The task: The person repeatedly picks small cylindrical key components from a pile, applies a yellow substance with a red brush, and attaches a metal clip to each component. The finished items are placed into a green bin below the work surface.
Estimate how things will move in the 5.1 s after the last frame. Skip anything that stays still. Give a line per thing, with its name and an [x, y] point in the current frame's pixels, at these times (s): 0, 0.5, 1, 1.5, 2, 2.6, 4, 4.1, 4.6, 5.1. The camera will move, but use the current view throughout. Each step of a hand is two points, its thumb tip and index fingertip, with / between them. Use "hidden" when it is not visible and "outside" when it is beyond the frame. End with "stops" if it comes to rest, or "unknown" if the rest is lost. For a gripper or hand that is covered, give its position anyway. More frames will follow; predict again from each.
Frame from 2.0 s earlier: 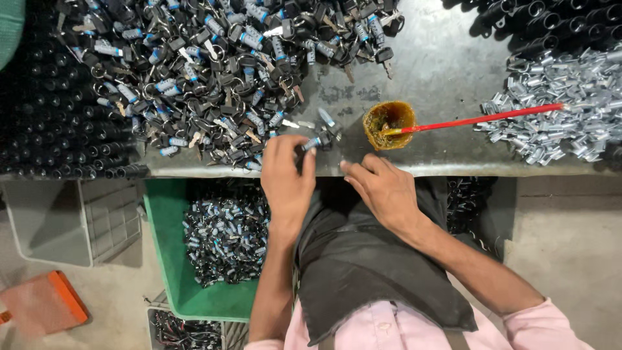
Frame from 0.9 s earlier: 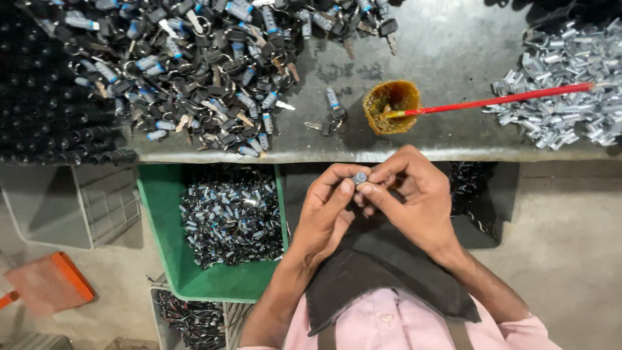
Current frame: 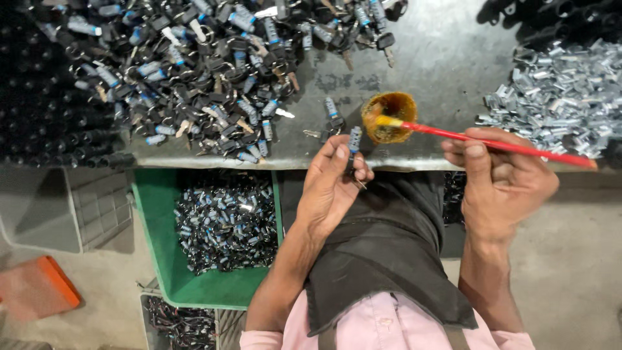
red brush: [486, 142] [474, 121] [474, 121] [474, 121] [474, 121] [471, 122] [468, 109] stops
lock cylinder with keys: [332, 111] [332, 111] [312, 145] [353, 178] [360, 178] [356, 151] hidden hidden hidden hidden
lock cylinder with keys: hidden hidden hidden hidden hidden hidden hidden hidden [304, 168] [349, 184]
left hand: [341, 152]/[350, 142] [275, 199]/[267, 195] [317, 148]/[326, 138] [350, 184]/[356, 170] [352, 183]/[361, 173] [345, 157]/[351, 148] [285, 122]/[275, 109] [283, 109]/[271, 98] [288, 156]/[320, 163] [346, 185]/[356, 174]
right hand: [475, 136]/[474, 133] [383, 183]/[381, 158] [367, 177]/[363, 159] [367, 186]/[372, 178] [371, 185]/[379, 180] [462, 128]/[469, 118] [384, 178]/[379, 155] [386, 176]/[380, 159] [384, 182]/[389, 175] [365, 192]/[370, 185]

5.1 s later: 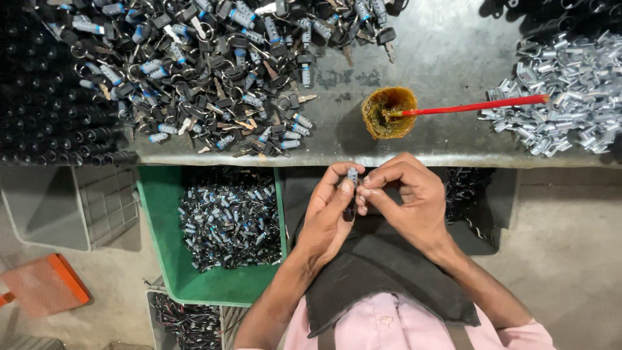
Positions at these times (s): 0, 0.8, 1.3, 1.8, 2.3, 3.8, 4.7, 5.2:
red brush: [466, 107] [466, 107] [484, 113] [503, 130] [462, 118] stops
lock cylinder with keys: [352, 181] [361, 184] [358, 146] [354, 142] [310, 196] hidden hidden hidden
lock cylinder with keys: hidden hidden hidden hidden hidden [339, 164] [297, 154] [294, 139]
left hand: [349, 182]/[359, 171] [352, 185]/[371, 173] [348, 150]/[352, 142] [340, 145]/[353, 140] [304, 203]/[316, 186] [324, 146]/[343, 169] [305, 161]/[315, 146] [295, 144]/[289, 129]
right hand: [368, 189]/[374, 183] [369, 193]/[384, 174] [466, 116]/[471, 103] [489, 129]/[482, 130] [435, 141]/[435, 125] [401, 167]/[405, 160] [388, 181]/[390, 175] [378, 187]/[381, 181]

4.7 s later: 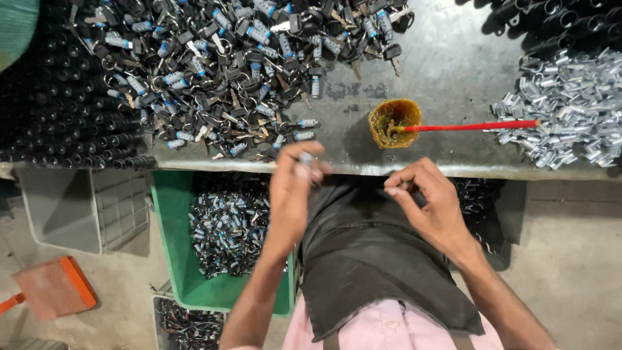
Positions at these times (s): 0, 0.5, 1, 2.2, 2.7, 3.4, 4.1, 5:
lock cylinder with keys: [305, 161] [303, 148] [243, 217] hidden [276, 163] [259, 171] [375, 100] [310, 163]
left hand: [313, 168]/[323, 154] [303, 152]/[299, 137] [244, 215]/[249, 204] [300, 189]/[294, 172] [283, 157]/[267, 141] [267, 148]/[264, 148] [365, 92]/[398, 72] unknown
right hand: [394, 191]/[396, 185] [383, 197]/[386, 191] [373, 202]/[378, 196] [376, 207]/[378, 202] [374, 215]/[377, 210] [377, 213]/[382, 207] [391, 208]/[395, 202] [409, 203]/[417, 204]

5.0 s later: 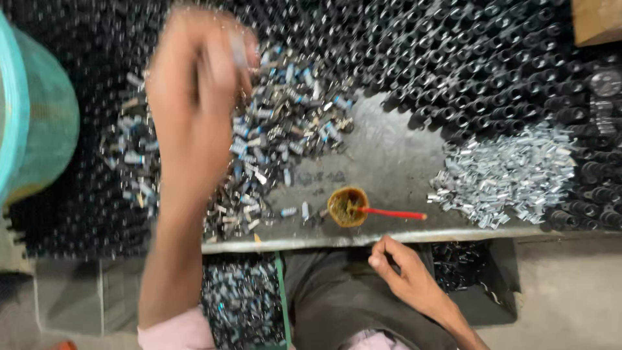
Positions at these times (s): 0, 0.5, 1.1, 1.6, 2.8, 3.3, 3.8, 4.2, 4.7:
lock cylinder with keys: [282, 233] [258, 261] [233, 245] [222, 244] [209, 235] [164, 244] [160, 243] [172, 229] [160, 241]
black-headed keys on ring: hidden hidden hidden hidden hidden hidden hidden [359, 272] [387, 276]
right hand: [371, 262]/[378, 262] [346, 269]/[346, 263] [334, 274]/[336, 267] [329, 276]/[330, 267] [298, 265]/[297, 258] [299, 277]/[300, 274] [320, 263]/[321, 264] [358, 265]/[358, 266] [390, 271]/[390, 272]

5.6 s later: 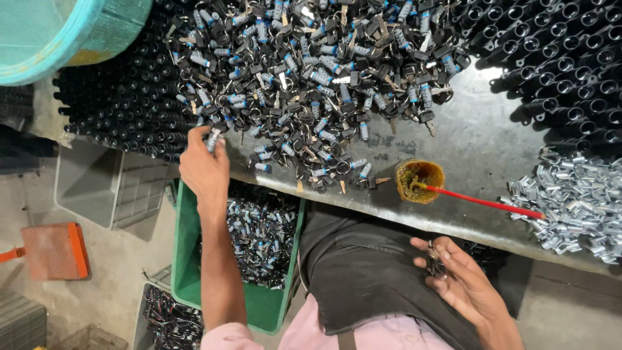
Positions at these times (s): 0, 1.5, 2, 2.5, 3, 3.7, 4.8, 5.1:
lock cylinder with keys: [213, 140] [322, 203] [420, 227] [415, 227] [405, 230] [393, 212] hidden hidden
left hand: [221, 138]/[207, 130] [318, 209]/[329, 198] [410, 237]/[417, 224] [406, 234]/[416, 223] [399, 236]/[406, 224] [385, 217]/[388, 208] [326, 211]/[323, 204] [385, 174]/[375, 165]
right hand: [444, 254]/[435, 249] outside [427, 238]/[436, 236] [421, 238]/[432, 235] [414, 241]/[421, 238] [478, 206]/[505, 185] [420, 228]/[423, 207] [412, 224]/[413, 202]

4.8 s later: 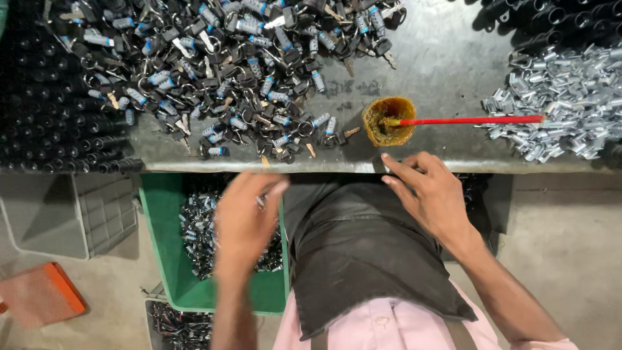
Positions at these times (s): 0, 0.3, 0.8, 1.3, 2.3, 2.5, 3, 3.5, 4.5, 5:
red brush: [465, 121] [465, 121] [465, 121] [465, 121] [440, 121] [482, 138] [455, 119] stops
lock cylinder with keys: [330, 128] [334, 130] [335, 180] [341, 181] [340, 164] [354, 146] [322, 205] hidden hidden hidden
lock cylinder with keys: [319, 122] [319, 122] [319, 122] [319, 122] [319, 122] [319, 122] [319, 122] [314, 111] [353, 188] [354, 170]
left hand: [282, 191]/[278, 184] [338, 134]/[326, 127] [331, 186]/[341, 186] [341, 190]/[348, 169] [331, 174]/[337, 164] [342, 152]/[351, 146] [318, 215]/[327, 195] [321, 124]/[306, 117] [365, 190]/[365, 190] [350, 177]/[356, 164]
right hand: [387, 183]/[385, 160] [379, 180]/[374, 157] [387, 178]/[388, 169] [371, 194]/[376, 190] [429, 133]/[442, 110] [474, 132]/[471, 128] [435, 154]/[435, 142] [387, 182]/[383, 165] [378, 197]/[378, 192] [375, 185]/[380, 180]

